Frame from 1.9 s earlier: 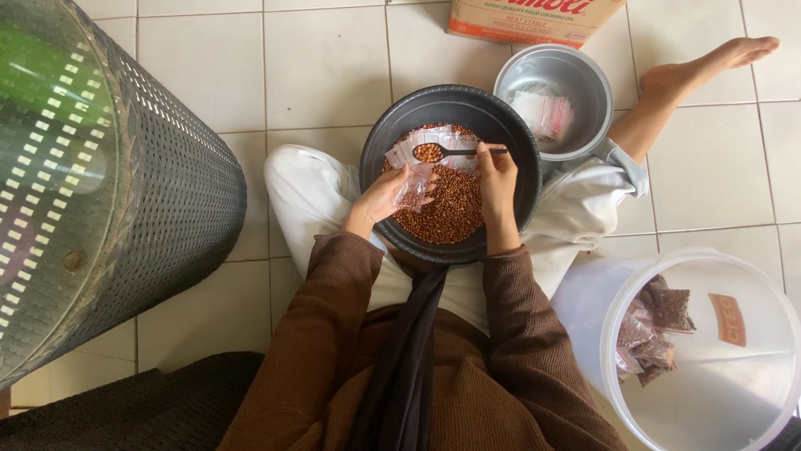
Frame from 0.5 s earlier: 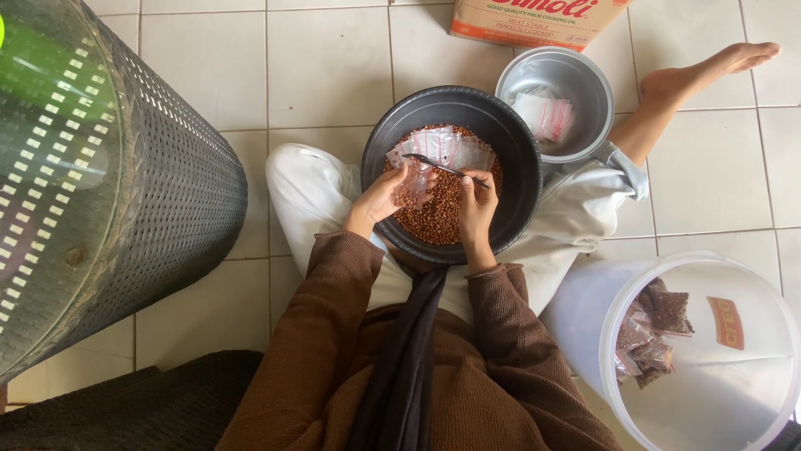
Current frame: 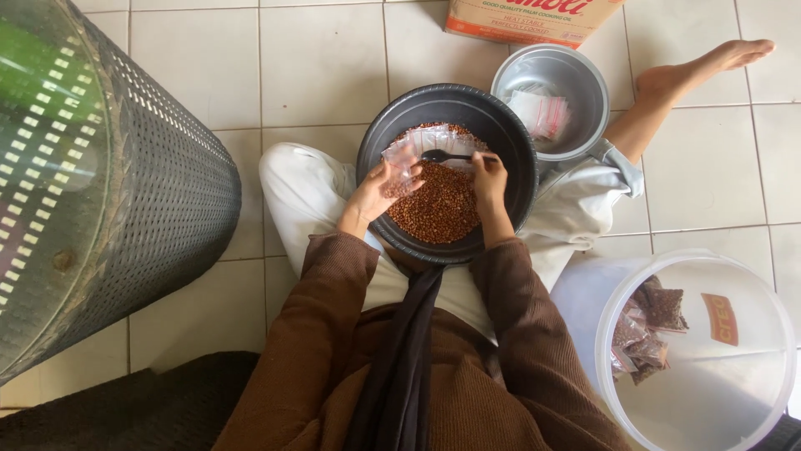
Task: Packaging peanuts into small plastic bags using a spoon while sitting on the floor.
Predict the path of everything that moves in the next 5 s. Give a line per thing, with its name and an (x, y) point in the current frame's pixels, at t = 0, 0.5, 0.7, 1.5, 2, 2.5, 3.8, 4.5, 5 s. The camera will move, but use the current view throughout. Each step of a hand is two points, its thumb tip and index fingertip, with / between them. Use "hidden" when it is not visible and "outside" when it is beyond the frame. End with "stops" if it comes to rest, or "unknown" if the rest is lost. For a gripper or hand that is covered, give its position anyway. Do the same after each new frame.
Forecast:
black plastic spoon: (457, 157) (438, 175) (434, 190) (452, 172) (472, 145) (454, 147) (454, 147) (446, 150) (461, 156)
left hand: (388, 159)/(410, 147) (373, 151)/(399, 135) (377, 152)/(403, 137) (385, 149)/(413, 147) (400, 156)/(423, 154) (405, 158)/(425, 169) (407, 156)/(426, 172) (401, 165)/(423, 168) (373, 146)/(403, 132)
right hand: (476, 152)/(476, 156) (437, 167)/(443, 173) (436, 181)/(437, 185) (471, 154)/(464, 161) (503, 137)/(494, 141) (477, 131)/(474, 134) (472, 134)/(469, 135) (458, 142)/(458, 142) (483, 152)/(482, 156)

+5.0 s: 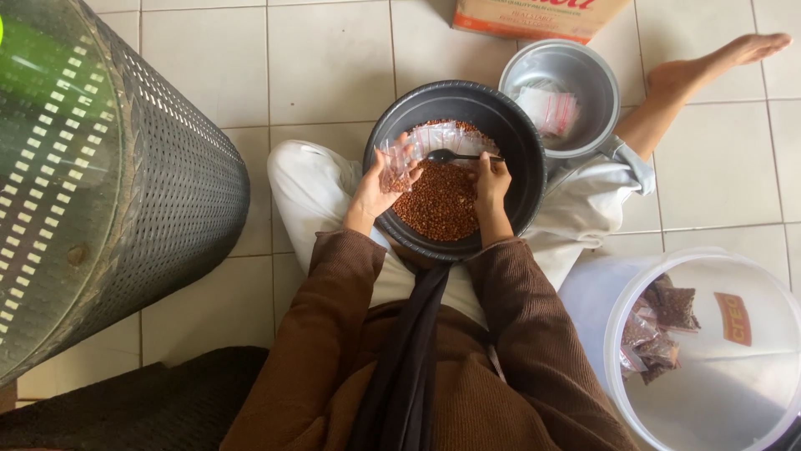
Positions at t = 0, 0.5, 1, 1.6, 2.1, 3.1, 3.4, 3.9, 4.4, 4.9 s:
black plastic spoon: (462, 157) (452, 175) (450, 182) (467, 150) (448, 149) (445, 160) (461, 160) (451, 171) (444, 183) (454, 180)
left hand: (374, 147)/(404, 132) (376, 145)/(409, 139) (383, 146)/(412, 142) (395, 153)/(420, 156) (396, 158)/(419, 161) (396, 156)/(418, 155) (387, 154)/(413, 149) stops
right hand: (485, 152)/(483, 156) (464, 164)/(464, 169) (456, 166)/(467, 163) (498, 145)/(489, 147) (474, 144)/(472, 145) (468, 162)/(468, 163) (481, 154)/(480, 157) (466, 161)/(467, 165) (448, 178)/(450, 180) (462, 166)/(461, 167)

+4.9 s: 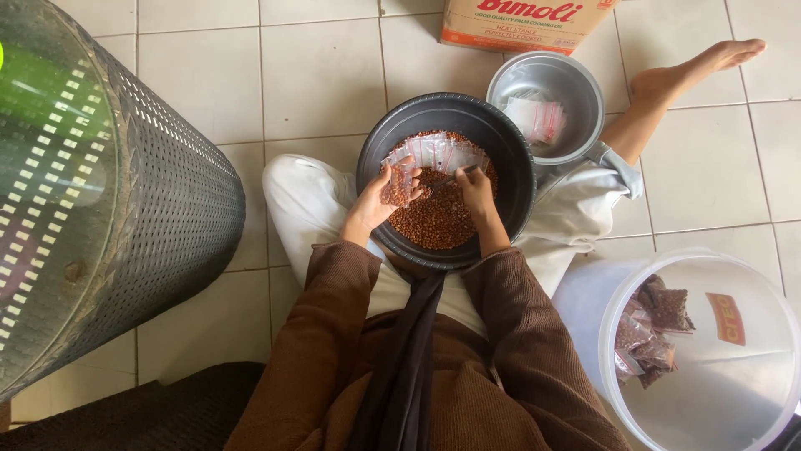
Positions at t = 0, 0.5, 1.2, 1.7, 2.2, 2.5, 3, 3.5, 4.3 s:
black plastic spoon: (451, 183) (465, 157) (438, 164) (434, 167) (459, 157) (447, 170) (439, 180) (459, 163) hidden
left hand: (385, 161)/(410, 156) (390, 165)/(417, 164) (389, 167)/(411, 168) (387, 166)/(411, 166) (393, 177)/(414, 164) (368, 161)/(391, 144) (371, 159)/(393, 144) (391, 166)/(413, 162) (400, 176)/(414, 178)
right hand: (458, 169)/(457, 170) (495, 158)/(489, 160) (463, 165)/(461, 166) (457, 172)/(456, 171) (485, 164)/(482, 164) (459, 165)/(462, 165) (450, 169)/(455, 173) (484, 159)/(479, 162) (402, 174)/(407, 172)

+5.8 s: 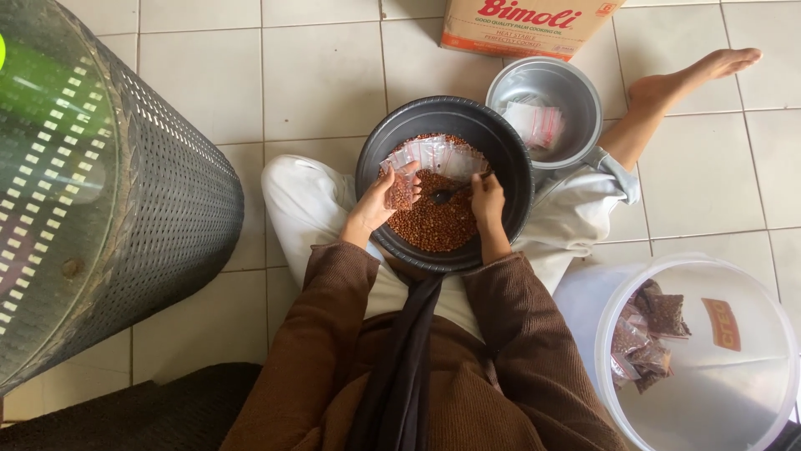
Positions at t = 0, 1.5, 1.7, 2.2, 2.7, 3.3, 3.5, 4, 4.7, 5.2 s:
black plastic spoon: (458, 189) (440, 165) (451, 160) (463, 180) (444, 207) (465, 173) (473, 158) (456, 152) (439, 195) (442, 191)
left hand: (390, 166)/(416, 163) (402, 169)/(423, 178) (397, 171)/(418, 176) (394, 169)/(418, 167) (393, 168)/(417, 165) (390, 167)/(414, 163) (393, 169)/(418, 167) (398, 171)/(420, 172) (391, 167)/(416, 164) (391, 166)/(416, 162)
right hand: (478, 175)/(475, 179) (445, 163)/(441, 162) (474, 155)/(463, 154) (481, 169)/(482, 172) (450, 193)/(454, 194) (490, 157)/(485, 156) (502, 145)/(494, 145) (479, 147)/(474, 146) (446, 180)/(453, 183) (454, 178)/(455, 178)

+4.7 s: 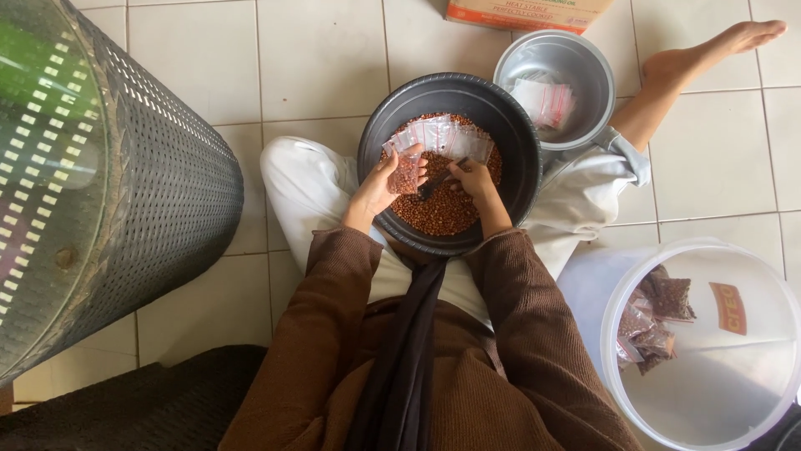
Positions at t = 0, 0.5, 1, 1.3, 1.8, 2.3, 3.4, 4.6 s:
black plastic spoon: (442, 177) (445, 173) (477, 147) (464, 138) (464, 130) (449, 160) (469, 161) (439, 153)
left hand: (393, 148)/(419, 144) (392, 146)/(418, 143) (392, 146)/(418, 144) (399, 152)/(422, 154) (395, 151)/(423, 152) (378, 141)/(409, 134) (388, 142)/(417, 137) (396, 155)/(425, 150)
right hand: (449, 162)/(456, 164) (458, 160)/(459, 159) (506, 136)/(500, 136) (492, 125)/(487, 125) (492, 125)/(486, 122) (466, 147)/(468, 150) (495, 143)/(490, 142) (443, 152)/(443, 150)

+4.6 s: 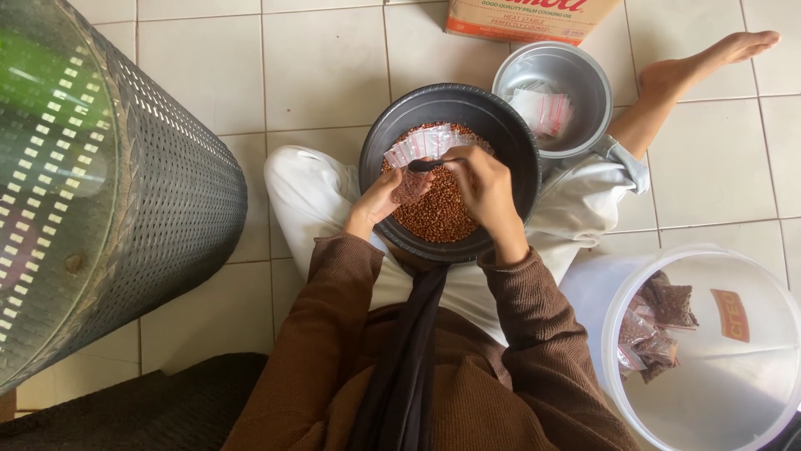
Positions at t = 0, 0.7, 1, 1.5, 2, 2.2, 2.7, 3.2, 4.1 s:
small clear zip bag of peanuts: (412, 184) (415, 173) (427, 180) (427, 177) (442, 176) (442, 177) (442, 179) stops
left hand: (399, 165)/(427, 160) (418, 174)/(430, 154) (418, 177)/(438, 164) (427, 181)/(422, 176) (439, 177)/(439, 169) stops
right hand: (446, 162)/(445, 159) (453, 183)/(452, 182) (427, 192)/(437, 170) (425, 191)/(434, 177) (437, 178)/(443, 171) (439, 178)/(443, 165) (441, 177)/(441, 169) (451, 174)/(448, 174) (455, 170)/(456, 172)

